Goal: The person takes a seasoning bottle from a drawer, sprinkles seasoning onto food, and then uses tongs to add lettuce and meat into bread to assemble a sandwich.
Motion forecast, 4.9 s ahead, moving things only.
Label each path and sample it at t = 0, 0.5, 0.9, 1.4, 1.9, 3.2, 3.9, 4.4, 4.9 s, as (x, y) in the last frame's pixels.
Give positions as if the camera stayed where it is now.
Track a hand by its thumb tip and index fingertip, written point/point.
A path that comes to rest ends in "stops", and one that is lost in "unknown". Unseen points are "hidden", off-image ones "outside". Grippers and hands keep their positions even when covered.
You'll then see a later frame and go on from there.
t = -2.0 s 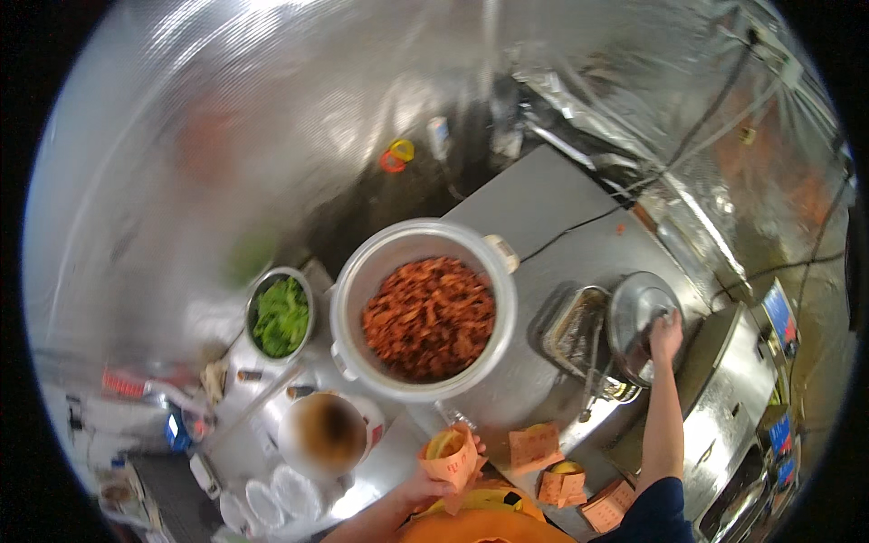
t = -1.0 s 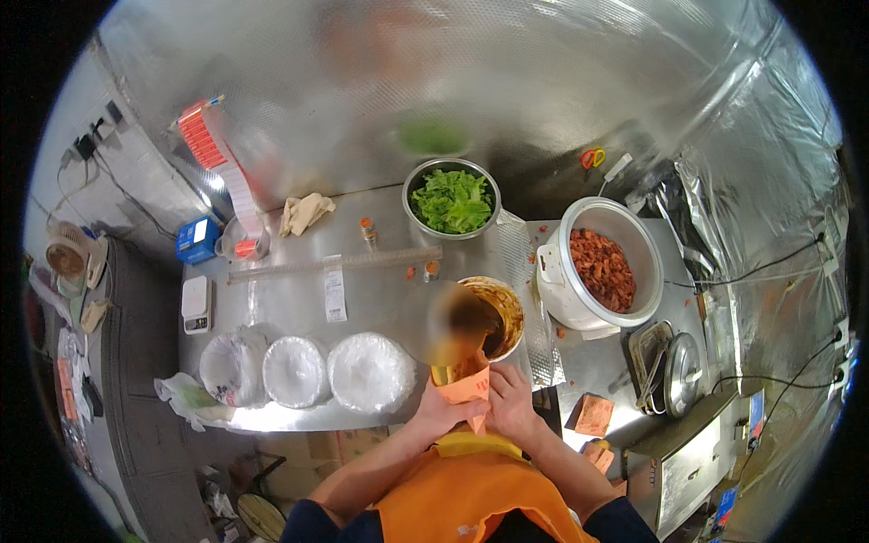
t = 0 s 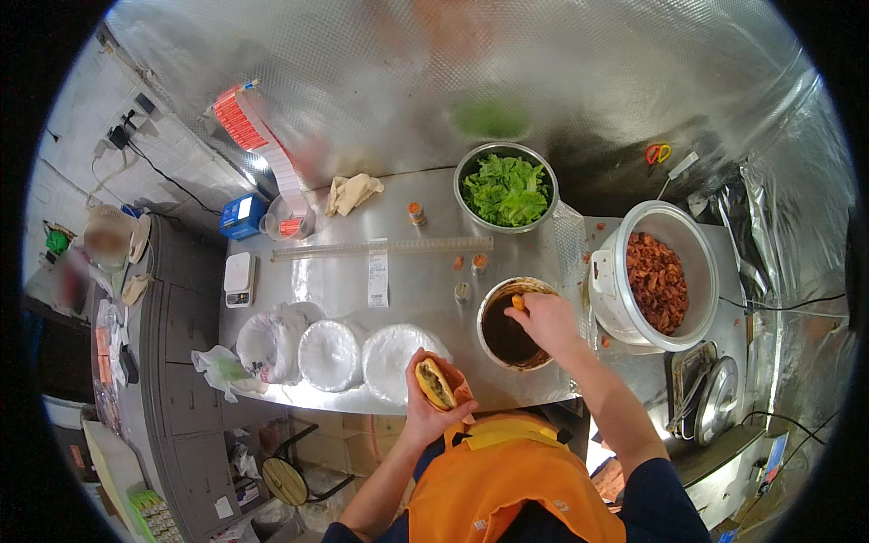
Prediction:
split bread in orange paper wrapper: (440, 384) (469, 368) (491, 345) (492, 343) (478, 340) (460, 345) (473, 349) (454, 369) (456, 354)
orange-handled sauce brush: (517, 304) (556, 324) (575, 347) (539, 347) (561, 339) (540, 336) stops
metal tongs: (684, 400) (684, 400) (684, 400) (684, 400) (684, 400) (684, 400) (684, 323) (509, 228) (550, 224)
left hand: (476, 407)/(432, 354) (490, 394)/(460, 340) (509, 373)/(489, 314) (505, 370)/(486, 309) (501, 365)/(474, 308) (486, 367)/(459, 311) (496, 377)/(468, 321) (484, 392)/(443, 342) (483, 378)/(444, 328)
right hand: (508, 316)/(525, 316) (572, 314)/(566, 327) (598, 343)/(588, 350) (538, 343)/(546, 350) (579, 330)/(572, 339) (640, 354)/(641, 355) (660, 364)/(657, 362) (516, 249)/(526, 252) (562, 248)/(561, 255)

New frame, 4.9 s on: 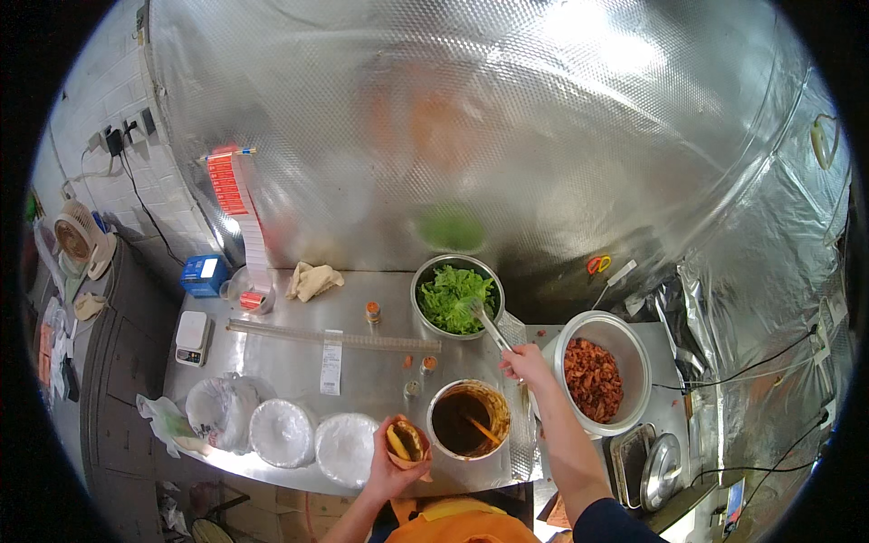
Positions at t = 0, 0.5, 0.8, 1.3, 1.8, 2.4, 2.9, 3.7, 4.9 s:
split bread in orange paper wrapper: (406, 443) (403, 383) (407, 380) (418, 384) (432, 389) (478, 421) (507, 409) (604, 367) (587, 354)
metal tongs: (493, 331) (497, 345) (489, 399) (495, 409) (505, 407) (585, 381) (591, 381) (639, 400) (641, 396)
green lettuce leaf: (464, 312) (438, 305) (418, 355) (428, 366) (449, 377) (487, 411) (511, 393) (619, 344) (602, 337)
portion of red meat pieces: hidden hidden hidden hidden hidden hidden (567, 359) (617, 355) (590, 349)
left hand: (432, 464)/(395, 419) (425, 406)/(379, 366) (431, 399)/(380, 351) (431, 404)/(400, 354) (443, 412)/(426, 362) (491, 447)/(474, 388) (523, 436)/(506, 380) (605, 392)/(602, 334) (592, 374)/(588, 323)
right hand: (502, 352)/(501, 358) (530, 383)/(522, 383) (530, 439)/(522, 426) (533, 459)/(525, 439) (548, 450)/(544, 433) (593, 403)/(604, 404) (596, 402)/(604, 405) (633, 443)/(635, 439) (646, 437)/(643, 429)

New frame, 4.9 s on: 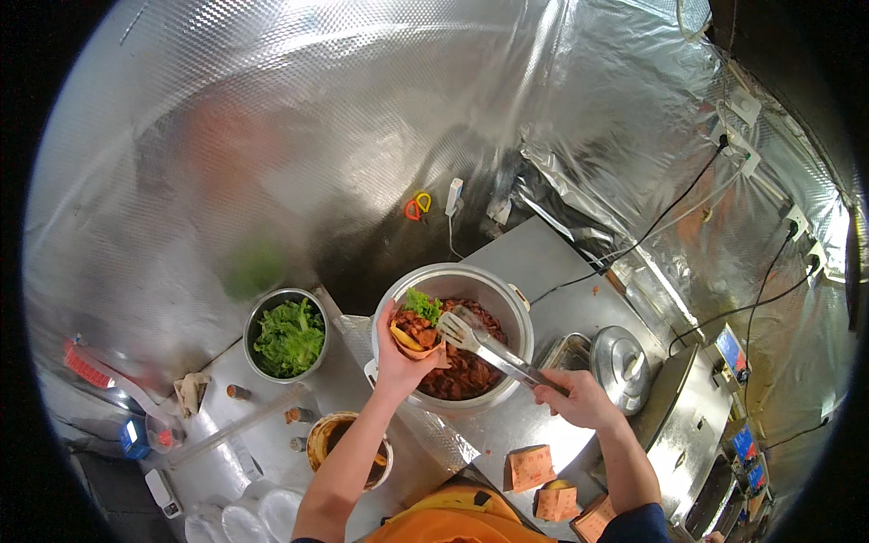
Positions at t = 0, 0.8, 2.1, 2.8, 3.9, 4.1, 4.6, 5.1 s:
split bread in orange paper wrapper: (415, 334) (406, 343) (295, 443) (186, 523) (140, 535) (141, 537) (144, 527) (221, 517)
metal tongs: (500, 356) (495, 353) (322, 463) (205, 525) (165, 480) (164, 483) (183, 462) (455, 350)
green lettuce leaf: (424, 305) (411, 314) (294, 411) (176, 509) (129, 524) (130, 525) (131, 517) (197, 502)
portion of red meat pieces: (415, 327) (406, 336) (296, 434) (182, 520) (138, 534) (139, 536) (139, 528) (204, 518)
left hand: (438, 350)/(396, 302) (433, 359)/(381, 309) (333, 453)/(272, 410) (204, 527)/(176, 506) (147, 536)/(132, 525) (147, 537)/(133, 527) (152, 535)/(130, 507) (230, 528)/(212, 503)
right hand: (539, 393)/(535, 382) (532, 398)/(530, 399) (399, 501)/(378, 480) outside/(227, 532) (175, 499)/(172, 491) (172, 501)/(172, 494) (205, 504)/(204, 487) (470, 381)/(480, 381)

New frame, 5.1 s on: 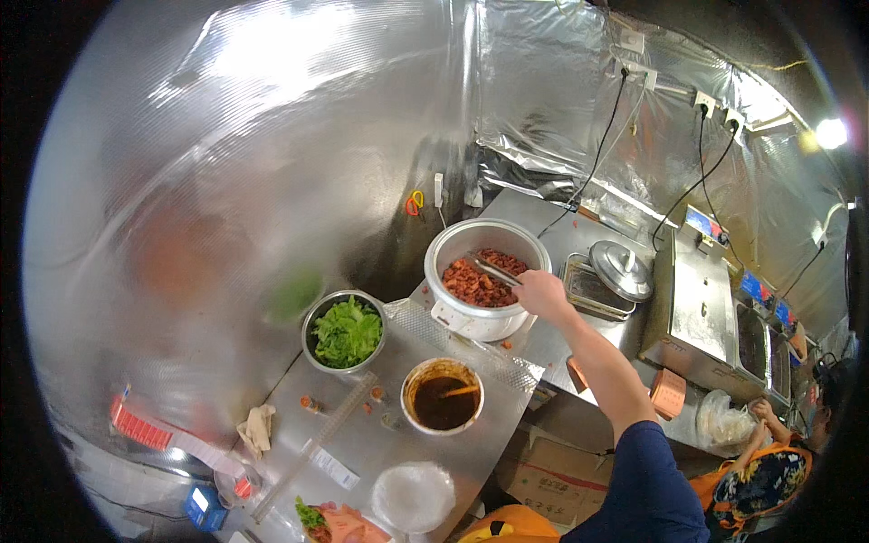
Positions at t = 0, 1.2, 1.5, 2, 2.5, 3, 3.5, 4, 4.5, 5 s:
split bread in orange paper wrapper: (339, 524) (390, 419) (326, 479) outside outside (249, 541) outside outside outside (385, 498)
metal tongs: (497, 273) (427, 395) (359, 480) outside outside outside outside outside outside (484, 480)
green lettuce leaf: (310, 514) (392, 397) (322, 457) (243, 526) outside (247, 532) (249, 537) (252, 534) (247, 535) (381, 475)
portion of red meat pieces: (320, 532) (388, 416) (323, 476) (257, 541) outside (249, 538) (248, 542) (251, 539) outside (379, 493)
left hand: (353, 531)/(324, 514) (421, 421)/(365, 406) (361, 477)/(296, 467) outside/(236, 532) outside outside/(242, 529) outside/(219, 526) outside/(227, 529) outside/(231, 532) (412, 505)/(368, 480)
right hand: (517, 291)/(524, 291) (503, 409)/(486, 383) (420, 496)/(394, 470) outside outside outside outside outside outside (507, 523)/(515, 497)

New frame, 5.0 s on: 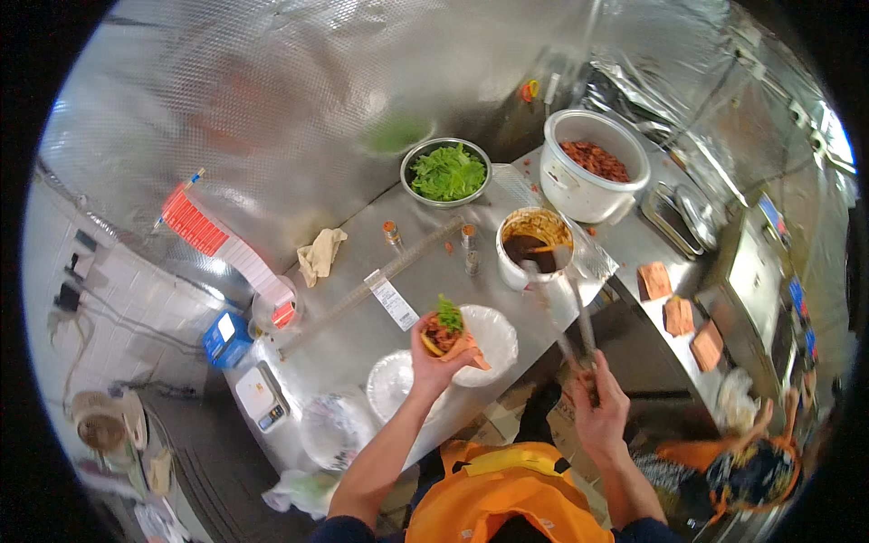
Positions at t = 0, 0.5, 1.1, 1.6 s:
metal tongs: (570, 323) (638, 295) (715, 294) (717, 268)
left hand: (475, 351)/(435, 316) (482, 356)/(452, 321) (642, 297)/(627, 256) (644, 288)/(630, 243)
right hand: (577, 383)/(596, 349) (654, 339)/(657, 316) (709, 335)/(723, 324) (716, 306)/(729, 294)

